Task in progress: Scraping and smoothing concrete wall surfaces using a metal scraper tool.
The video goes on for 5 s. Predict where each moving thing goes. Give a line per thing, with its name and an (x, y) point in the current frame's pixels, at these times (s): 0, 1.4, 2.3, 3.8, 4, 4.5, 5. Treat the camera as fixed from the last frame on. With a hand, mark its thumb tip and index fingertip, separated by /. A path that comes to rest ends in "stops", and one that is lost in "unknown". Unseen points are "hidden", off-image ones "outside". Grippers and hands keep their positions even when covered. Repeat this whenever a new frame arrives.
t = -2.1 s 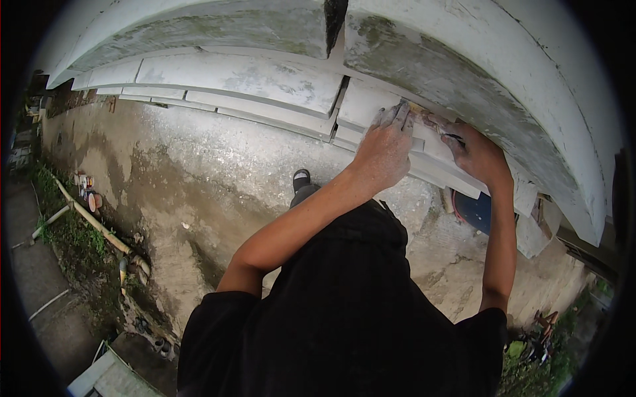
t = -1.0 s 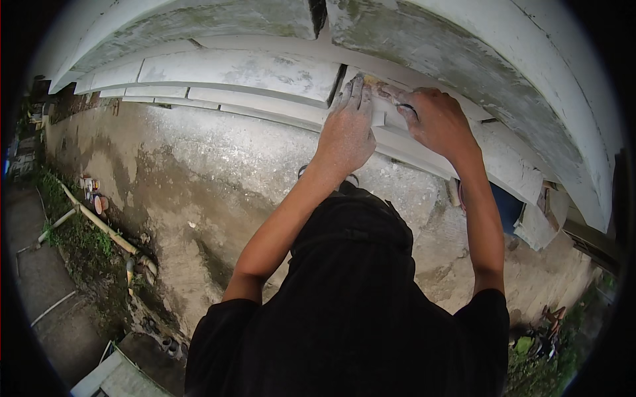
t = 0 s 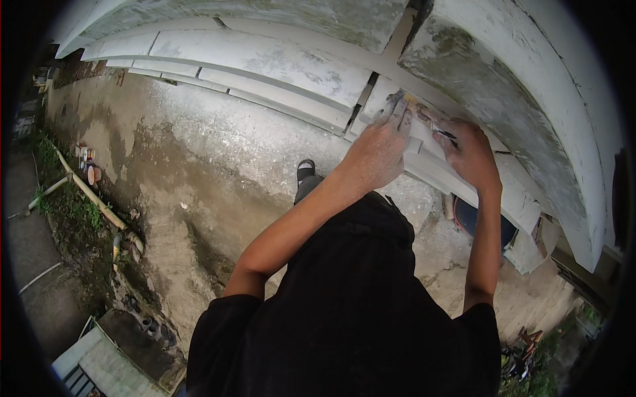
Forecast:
metal scraper with black handle: (429, 119) (427, 118) (437, 133) (470, 143) (448, 123) (469, 152) (487, 163)
rolled gray sandpaper: (412, 146) (426, 140) (424, 145) (463, 159) (444, 139) (457, 160) (479, 176)
left hand: (389, 146)/(402, 108) (406, 144)/(411, 125) (410, 151)/(413, 133) (450, 173)/(457, 135) (436, 148)/(434, 107) (446, 174)/(449, 139) (468, 190)/(474, 162)
right hand: (439, 139)/(440, 125) (438, 138)/(441, 120) (443, 147)/(448, 133) (474, 162)/(478, 142) (453, 141)/(454, 122) (477, 177)/(477, 157) (490, 183)/(495, 167)

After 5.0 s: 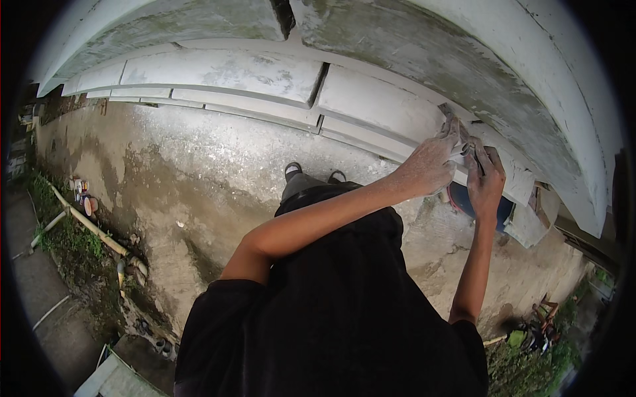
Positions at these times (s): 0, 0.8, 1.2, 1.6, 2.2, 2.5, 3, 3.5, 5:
metal scraper with black handle: (465, 137) (461, 133) (451, 127) (436, 115) (421, 111) (460, 150) (425, 122) (382, 109) (370, 114)
rolled gray sandpaper: (458, 151) (452, 147) (447, 144) (433, 132) (403, 113) (434, 170) (401, 152) (353, 136) (334, 146)
left hand: (448, 168)/(451, 137) (443, 162)/(443, 119) (437, 162)/(438, 119) (427, 151)/(426, 114) (405, 136)/(403, 101) (417, 172)/(438, 134) (379, 153)/(398, 115) (333, 140)/(353, 101) (317, 149)/(346, 113)
right hand: (473, 158)/(475, 139) (470, 156)/(473, 137) (465, 152)/(467, 133) (452, 143)/(452, 122) (433, 140)/(431, 113) (467, 170)/(468, 153) (433, 135)/(438, 123) (388, 124)/(392, 115) (382, 129)/(390, 124)

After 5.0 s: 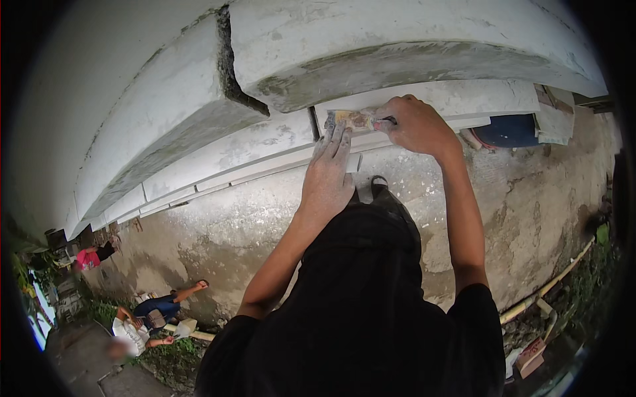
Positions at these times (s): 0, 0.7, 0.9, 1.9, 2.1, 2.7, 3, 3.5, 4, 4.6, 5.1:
metal scraper with black handle: (366, 120) (367, 112) (351, 114) (406, 102) (405, 104) (402, 101) (390, 102) (364, 115) (310, 136) (347, 109) (364, 133)
rolled gray sandpaper: (354, 163) (355, 153) (341, 155) (394, 143) (397, 140) (390, 140) (384, 143) (365, 152) (318, 170) (350, 143) (360, 157)
left hand: (342, 173)/(347, 131) (342, 165)/(343, 119) (332, 168)/(328, 127) (375, 154)/(377, 106) (380, 151)/(375, 108) (375, 151)/(365, 112) (368, 154)/(357, 114) (348, 166)/(341, 121) (311, 185)/(300, 135) (335, 160)/(325, 118) (344, 171)/(342, 131)
right hand: (383, 126)/(387, 118) (385, 116)/(385, 106) (368, 121)/(367, 110) (412, 104)/(415, 88) (403, 104)/(411, 90) (394, 100)/(400, 88) (389, 103)/(394, 89) (373, 121)/(374, 107) (322, 149)/(322, 142) (356, 112)/(358, 104) (376, 153)/(378, 142)

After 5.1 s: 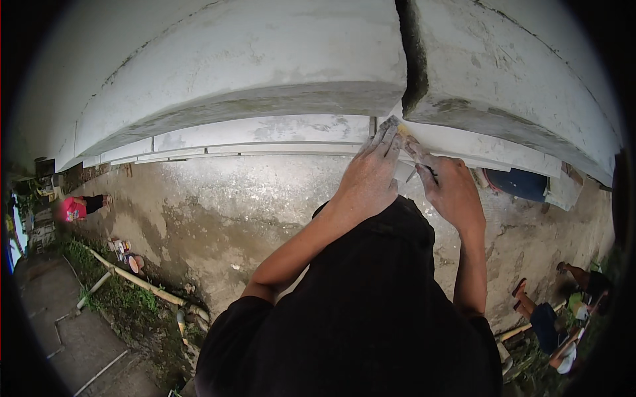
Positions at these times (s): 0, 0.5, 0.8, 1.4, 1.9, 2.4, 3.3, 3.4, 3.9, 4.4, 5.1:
metal scraper with black handle: (416, 151) (407, 164) (407, 164) (408, 160) (409, 172) (410, 158) (429, 181) (424, 188) (471, 194) (489, 176) (500, 185)
rolled gray sandpaper: (404, 172) (398, 184) (395, 182) (394, 175) (395, 182) (393, 172) (412, 192) (411, 199) (455, 204) (476, 186) (488, 199)
left hand: (386, 180)/(395, 140) (377, 182)/(400, 145) (374, 181)/(401, 147) (376, 175)/(402, 144) (375, 180)/(405, 152) (369, 173)/(398, 141) (390, 190)/(419, 162) (391, 194)/(421, 165) (436, 203)/(464, 174) (461, 190)/(477, 159) (469, 199)/(494, 168)
right hand: (423, 174)/(425, 162) (412, 187)/(409, 162) (410, 191)/(411, 165) (411, 185)/(411, 166) (414, 196)/(415, 174) (416, 186)/(415, 162) (428, 210)/(433, 187) (425, 211)/(429, 189) (468, 215)/(470, 201) (494, 199)/(490, 187) (503, 206)/(501, 188)

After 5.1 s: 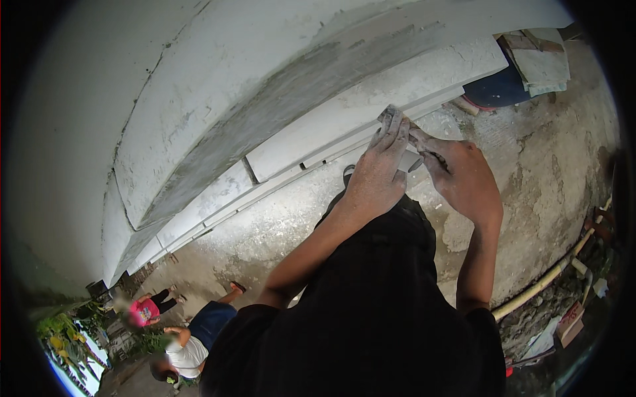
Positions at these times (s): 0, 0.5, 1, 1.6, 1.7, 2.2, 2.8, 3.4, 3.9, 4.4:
metal scraper with black handle: (415, 136) (319, 167) (274, 171) (344, 121) (320, 139) (279, 163) (337, 118) (323, 145) (342, 137) (414, 98)
rolled gray sandpaper: (409, 161) (273, 164) (244, 186) (311, 137) (282, 158) (246, 183) (296, 133) (279, 156) (293, 143) (379, 91)
left hand: (385, 173)/(398, 122) (293, 170)/(295, 152) (267, 183)/(265, 172) (330, 138)/(319, 135) (307, 153)/(299, 145) (270, 174)/(260, 162) (326, 130)/(307, 119) (312, 156)/(298, 144) (332, 146)/(315, 130) (401, 110)/(379, 99)
right hand: (427, 160)/(418, 140) (329, 192)/(317, 154) (294, 172)/(278, 150) (362, 124)/(352, 104) (339, 140)/(330, 119) (300, 161)/(291, 145) (358, 122)/(348, 106) (344, 150)/(332, 129) (361, 141)/(351, 118) (425, 108)/(418, 81)

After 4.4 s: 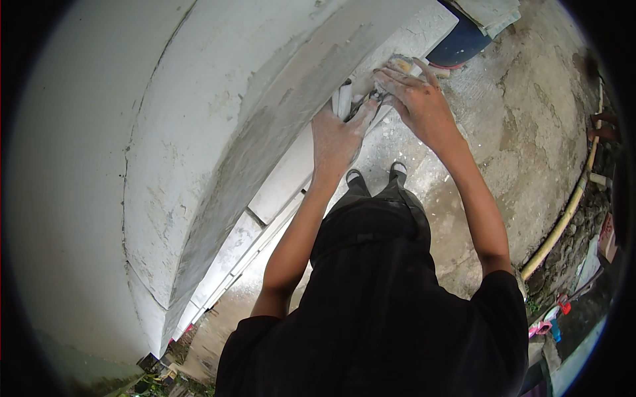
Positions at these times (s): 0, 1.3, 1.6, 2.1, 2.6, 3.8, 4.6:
metal scraper with black handle: (379, 93) (439, 36) (431, 71) (315, 172) (330, 124) (381, 67) (360, 87)
rolled gray sandpaper: (344, 100) (414, 14) (396, 79) (276, 208) (291, 166) (341, 107) (325, 153)
left hand: (371, 111)/(348, 108) (438, 34)/(417, 38) (428, 88)/(407, 87) (309, 195)/(297, 193) (313, 146)/(309, 144) (367, 77)/(360, 86) (345, 114)/(330, 122)
right hand: (393, 98)/(376, 76) (446, 38)/(433, 17) (439, 80)/(431, 51) (332, 182)/(302, 176) (354, 123)/(326, 110) (400, 72)/(376, 51) (375, 91)/(348, 75)

